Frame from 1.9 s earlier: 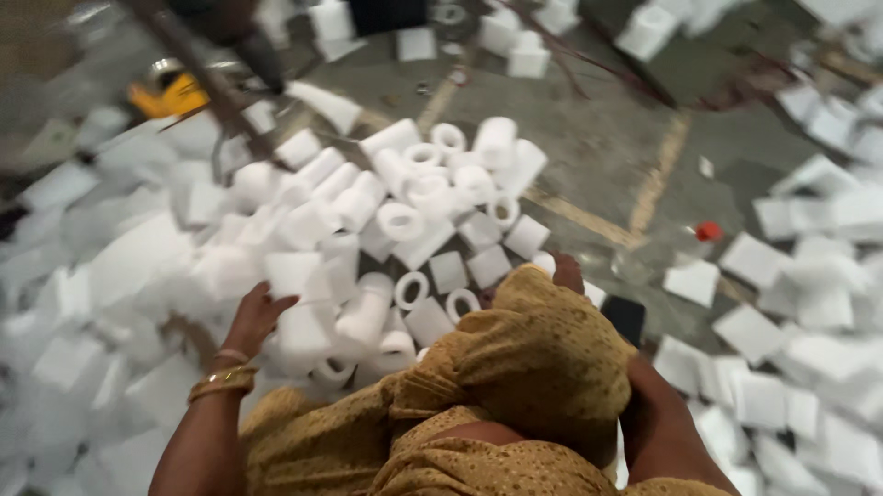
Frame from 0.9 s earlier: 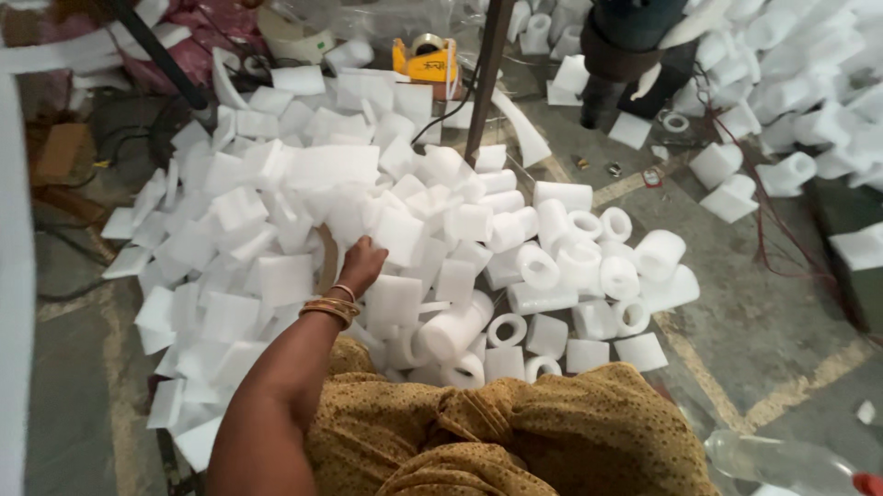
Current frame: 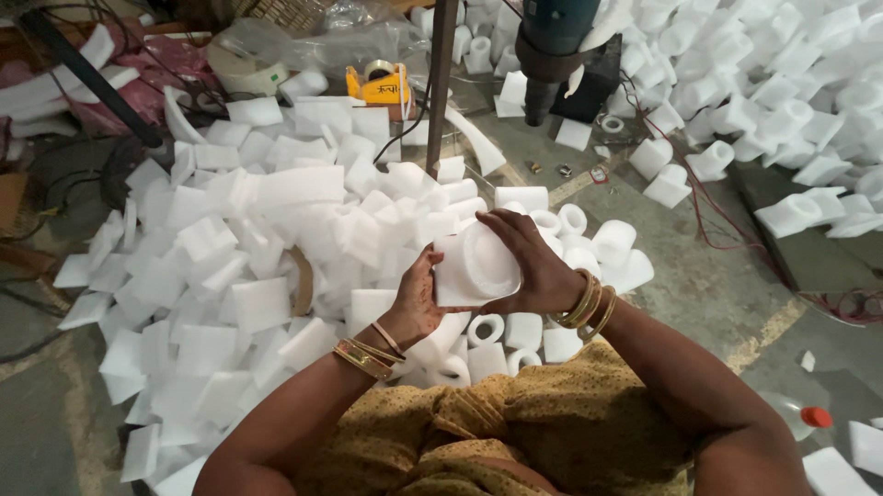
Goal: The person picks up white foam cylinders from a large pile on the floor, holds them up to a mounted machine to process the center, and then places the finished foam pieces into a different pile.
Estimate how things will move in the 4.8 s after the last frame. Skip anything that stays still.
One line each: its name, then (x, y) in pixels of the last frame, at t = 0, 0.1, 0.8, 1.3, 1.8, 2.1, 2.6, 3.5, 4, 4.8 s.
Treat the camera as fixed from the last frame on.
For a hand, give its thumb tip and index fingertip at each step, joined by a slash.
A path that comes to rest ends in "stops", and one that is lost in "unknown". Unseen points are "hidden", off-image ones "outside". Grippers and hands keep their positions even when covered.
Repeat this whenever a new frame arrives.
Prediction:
white foam square: (455, 278) (456, 278) (484, 255) (487, 241) (508, 189) (511, 182) (513, 187) (447, 236) (446, 255) (432, 267)
white foam tube: (488, 259) (491, 259) (511, 221) (516, 213) (532, 147) (542, 135) (543, 138) (489, 239) (488, 258) (469, 259)
left hand: (440, 251)/(454, 240) (439, 249)/(459, 240) (470, 224)/(496, 224) (471, 205)/(497, 207) (463, 147)/(509, 155) (463, 140)/(511, 150) (468, 141)/(514, 153) (475, 254)/(456, 208) (465, 280)/(447, 221) (434, 232)/(429, 191)
right hand: (485, 314)/(483, 211) (489, 314)/(482, 211) (496, 264)/(523, 185) (507, 248)/(528, 181) (524, 167)/(534, 124) (534, 152)/(546, 108) (533, 158)/(547, 114) (486, 272)/(507, 199) (492, 280)/(504, 222) (484, 249)/(471, 213)

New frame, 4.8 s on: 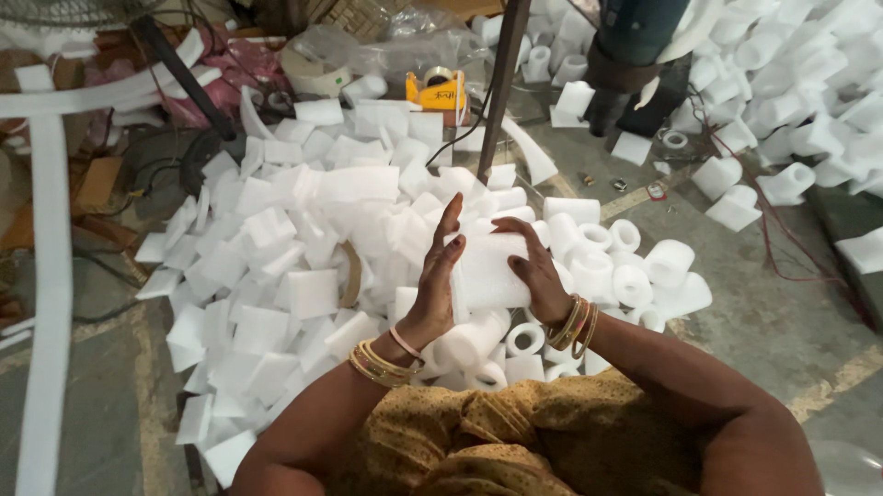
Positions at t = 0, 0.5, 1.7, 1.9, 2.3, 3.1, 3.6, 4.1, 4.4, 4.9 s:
white foam square: (457, 276) (528, 243) (522, 273) (498, 282) (475, 285) (494, 273) (479, 274) (516, 320) hidden hidden
white foam tube: (494, 270) (563, 231) (562, 271) (543, 281) (514, 282) (530, 280) (517, 271) (546, 311) hidden hidden
left hand: (460, 241)/(459, 200) (522, 189)/(522, 165) (522, 247)/(521, 187) (498, 272)/(498, 196) (477, 242)/(474, 182) (507, 283)/(498, 204) (488, 234)/(492, 199) (448, 239)/(436, 224) (404, 303)/(398, 273) (414, 324)/(424, 291)
right hand: (509, 261)/(500, 224) (592, 213)/(578, 199) (594, 273)/(593, 222) (578, 291)/(581, 231) (551, 273)/(541, 229) (552, 243)/(521, 247) (546, 234)/(516, 244) (562, 298)/(561, 282) (718, 212)/(721, 206) (503, 319)/(494, 300)

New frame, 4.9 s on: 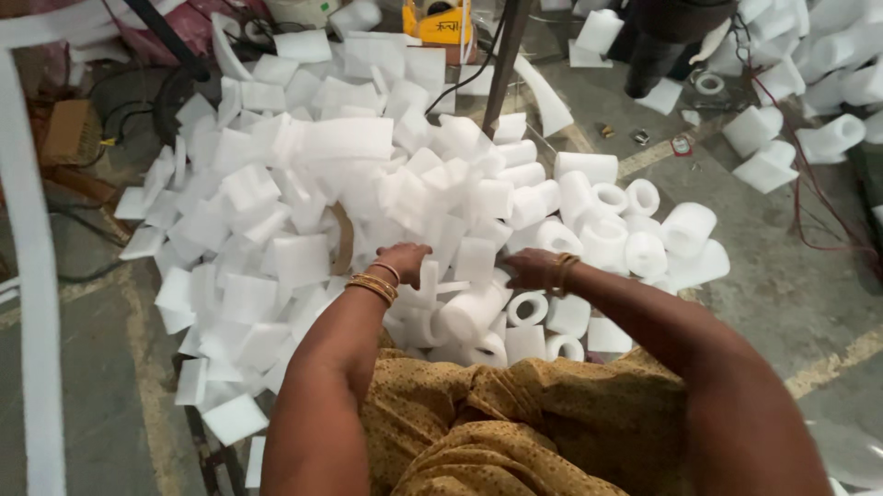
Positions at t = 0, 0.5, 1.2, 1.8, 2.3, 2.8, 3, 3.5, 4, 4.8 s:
white foam square: (418, 282) (416, 279) (423, 290) (441, 305) (500, 271) (550, 188) (564, 160) (554, 148) (478, 213) (333, 445)
white foam tube: hidden (492, 221) (476, 211) (503, 246) (554, 204) (585, 136) (595, 112) (598, 113) (555, 201) (519, 273)
left hand: (415, 289)/(426, 253) (419, 272)/(418, 256) (433, 212)/(451, 209) (470, 214)/(498, 216) (485, 182)/(530, 192) (502, 128)/(554, 138) (507, 113)/(564, 123) (509, 110)/(564, 120) (521, 193)/(517, 172) (470, 307)/(467, 223)
right hand: (508, 285)/(500, 265) (470, 266)/(498, 231) (467, 265)/(457, 210) (485, 296)/(507, 213) (536, 238)/(580, 162) (562, 164)/(613, 91) (570, 140)/(627, 65) (571, 141)/(629, 71) (535, 245)/(583, 165) (524, 306)/(538, 231)

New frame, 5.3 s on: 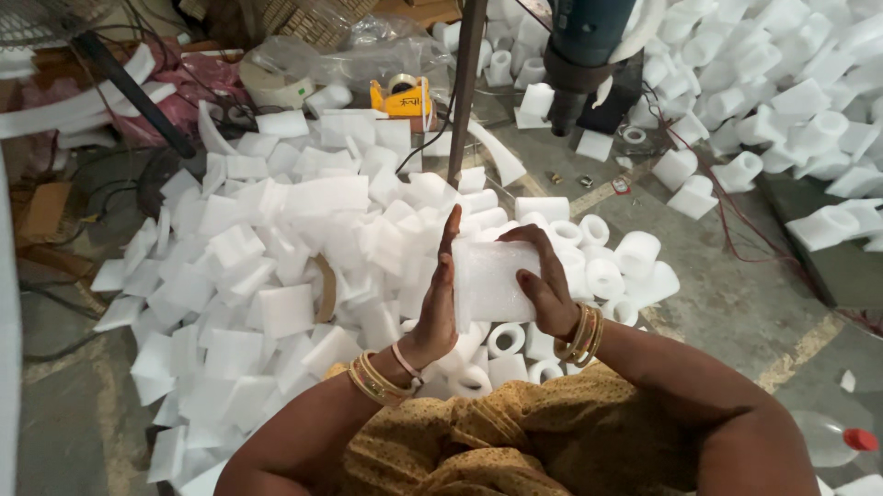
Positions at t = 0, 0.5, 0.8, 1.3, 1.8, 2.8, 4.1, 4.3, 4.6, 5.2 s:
white foam square: (462, 285) (457, 284) (454, 290) (452, 286) (449, 289) (446, 271) (528, 177) (531, 162) (517, 207) (477, 282)
white foam tube: (502, 281) (495, 283) (491, 296) (489, 299) (488, 298) (485, 271) (562, 183) (569, 162) (548, 203) (514, 275)
left hand: (453, 267)/(444, 214) (434, 241)/(452, 211) (434, 231)/(461, 212) (437, 230)/(468, 211) (431, 238)/(454, 209) (441, 240)/(447, 193) (519, 133)/(534, 142) (527, 112)/(547, 117) (512, 158)/(521, 163) (447, 244)/(464, 206)
right hand: (521, 280)/(509, 237) (510, 284)/(500, 243) (501, 310)/(496, 255) (500, 332)/(495, 276) (497, 324)/(490, 267) (521, 263)/(503, 225) (571, 187)/(567, 168) (577, 164)/(573, 144) (555, 204)/(570, 168) (517, 306)/(547, 235)

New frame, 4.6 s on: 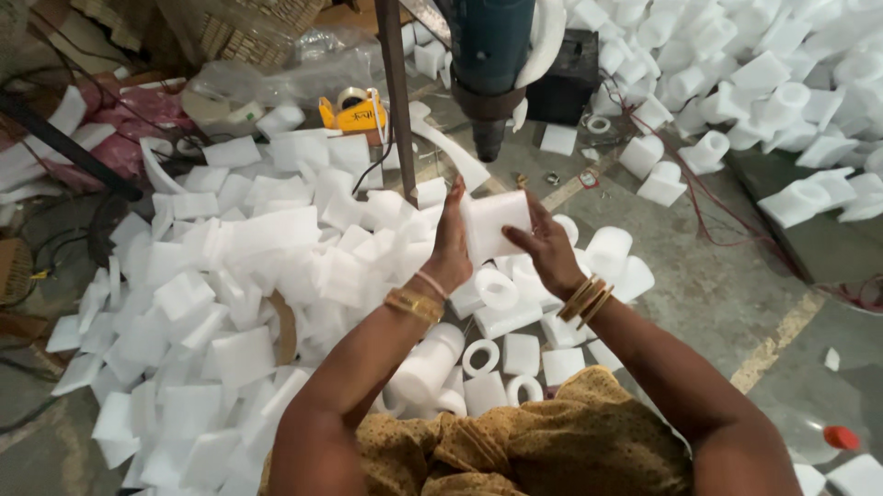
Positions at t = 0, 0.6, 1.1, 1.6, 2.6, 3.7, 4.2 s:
white foam square: (469, 231) (412, 340) (396, 348) (416, 341) (418, 328) hidden hidden
white foam tube: (501, 225) (451, 328) (442, 346) (458, 333) (461, 324) hidden hidden
left hand: (456, 182)/(472, 182) (370, 305)/(396, 252) (359, 292)/(403, 254) (378, 309)/(397, 250) (432, 305)/(430, 244) (354, 318)/(339, 302) (359, 376)/(361, 337)
right hand: (506, 228)/(520, 185) (458, 362)/(482, 281) (453, 387)/(473, 321) (465, 374)/(493, 293) (492, 313)/(468, 281) (690, 201)/(690, 187) (525, 309)/(505, 298)

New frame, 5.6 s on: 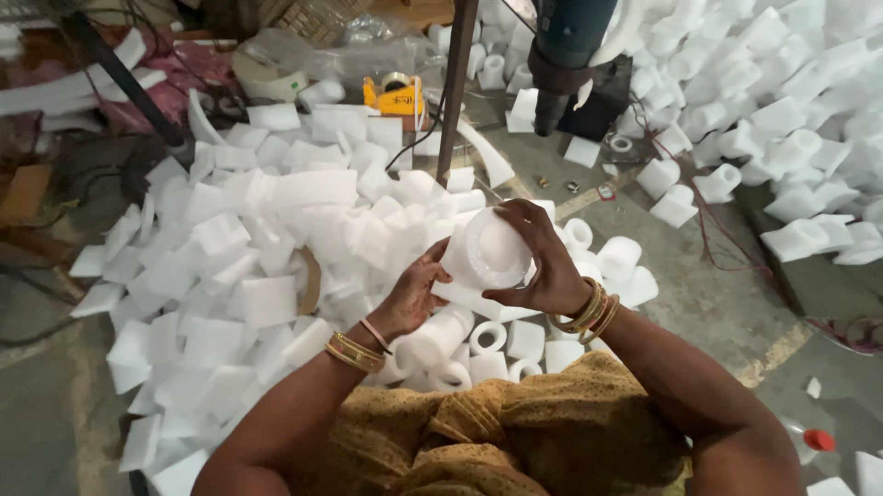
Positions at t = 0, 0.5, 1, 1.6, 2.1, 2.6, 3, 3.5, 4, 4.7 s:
white foam square: (459, 269) (466, 288) (481, 282) (491, 263) (523, 208) (531, 187) (527, 190) (500, 217) (457, 258) (462, 261)
white foam tube: (494, 249) (496, 250) (504, 243) (519, 228) (539, 172) (548, 144) (544, 151) (532, 194) (505, 261) (506, 268)
left hand: (445, 271)/(459, 243) (448, 256)/(477, 239) (448, 242)/(486, 244) (454, 229)/(493, 237) (472, 174)/(529, 180) (476, 155)/(533, 161) (472, 159)/(528, 165) (471, 189)/(506, 189) (482, 273)/(459, 221) (459, 291)/(460, 223)
right hand: (489, 300)/(499, 216) (484, 302)/(503, 208) (487, 283)/(516, 208) (498, 265)/(530, 199) (526, 196)/(551, 145) (535, 167)/(567, 113) (531, 173)/(564, 123) (518, 225)/(546, 166) (510, 298)/(532, 223) (518, 299)/(528, 233)

